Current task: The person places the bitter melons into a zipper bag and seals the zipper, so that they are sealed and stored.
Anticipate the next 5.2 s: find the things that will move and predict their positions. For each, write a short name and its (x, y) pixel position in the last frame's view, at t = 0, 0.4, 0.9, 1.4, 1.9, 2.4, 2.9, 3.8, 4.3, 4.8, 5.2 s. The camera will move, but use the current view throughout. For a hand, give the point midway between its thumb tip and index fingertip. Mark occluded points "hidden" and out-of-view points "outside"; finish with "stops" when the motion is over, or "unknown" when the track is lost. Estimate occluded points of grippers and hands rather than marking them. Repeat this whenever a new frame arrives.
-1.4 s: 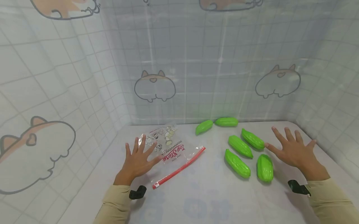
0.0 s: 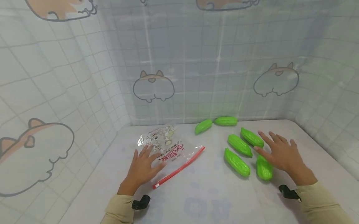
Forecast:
left hand: (154, 160) (156, 161) (160, 167) (164, 175) (163, 175) (163, 173) (162, 171) (163, 168) (165, 167) (163, 171) (160, 167)
right hand: (252, 141) (250, 144) (242, 147) (225, 148) (214, 155) (201, 163) (188, 168) (177, 171) stops

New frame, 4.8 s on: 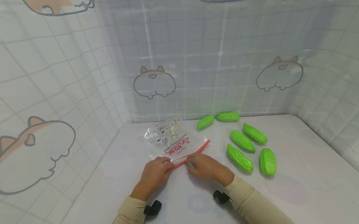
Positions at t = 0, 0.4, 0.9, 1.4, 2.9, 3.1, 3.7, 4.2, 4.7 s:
left hand: (166, 169) (162, 165) (161, 159) (160, 157) stops
right hand: (179, 167) (180, 167) (180, 166) (180, 166) (187, 161) (194, 159) (213, 156) (227, 152) (231, 153)

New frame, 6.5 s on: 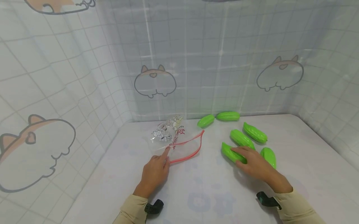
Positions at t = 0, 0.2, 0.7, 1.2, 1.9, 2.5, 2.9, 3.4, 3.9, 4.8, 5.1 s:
green bitter melon: (234, 154) (232, 155) (228, 156) (223, 157) (217, 158) (213, 158) (208, 158) (201, 156) (197, 156) (189, 154) (187, 154)
right hand: (227, 156) (226, 155) (224, 156) (220, 156) (214, 158) (210, 158) (204, 158) (198, 156) (193, 156) (185, 155) (183, 154)

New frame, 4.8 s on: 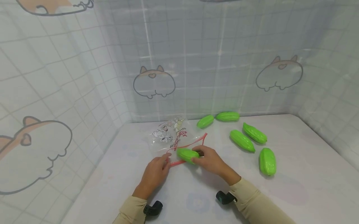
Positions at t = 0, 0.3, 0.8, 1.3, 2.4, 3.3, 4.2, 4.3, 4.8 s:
green bitter melon: (189, 156) (187, 155) (185, 155) (183, 154) (182, 153) (179, 151) stops
right hand: (184, 156) (182, 155) (182, 155) (179, 157) (178, 156) (179, 159) (178, 162) (178, 162) (189, 158)

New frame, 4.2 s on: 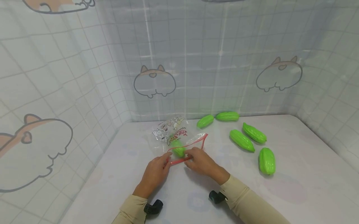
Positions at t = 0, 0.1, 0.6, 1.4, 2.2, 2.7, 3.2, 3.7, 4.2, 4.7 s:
right hand: (177, 161) (177, 161) (188, 157) (211, 155) (234, 150) (242, 147) (248, 146) (253, 147) (257, 146) (263, 147)

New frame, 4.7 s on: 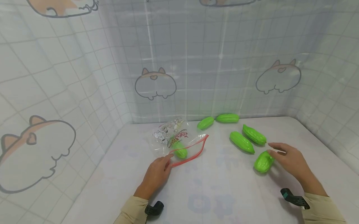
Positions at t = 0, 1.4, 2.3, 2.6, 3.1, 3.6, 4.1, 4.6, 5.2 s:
green bitter melon: (264, 162) (263, 160) (259, 158) (254, 155) (249, 155) (243, 155) (240, 156) (235, 155) (226, 154)
right hand: (264, 148) (260, 159) (257, 158) (253, 156) (248, 157) (240, 155) (236, 156) (231, 155) (222, 155)

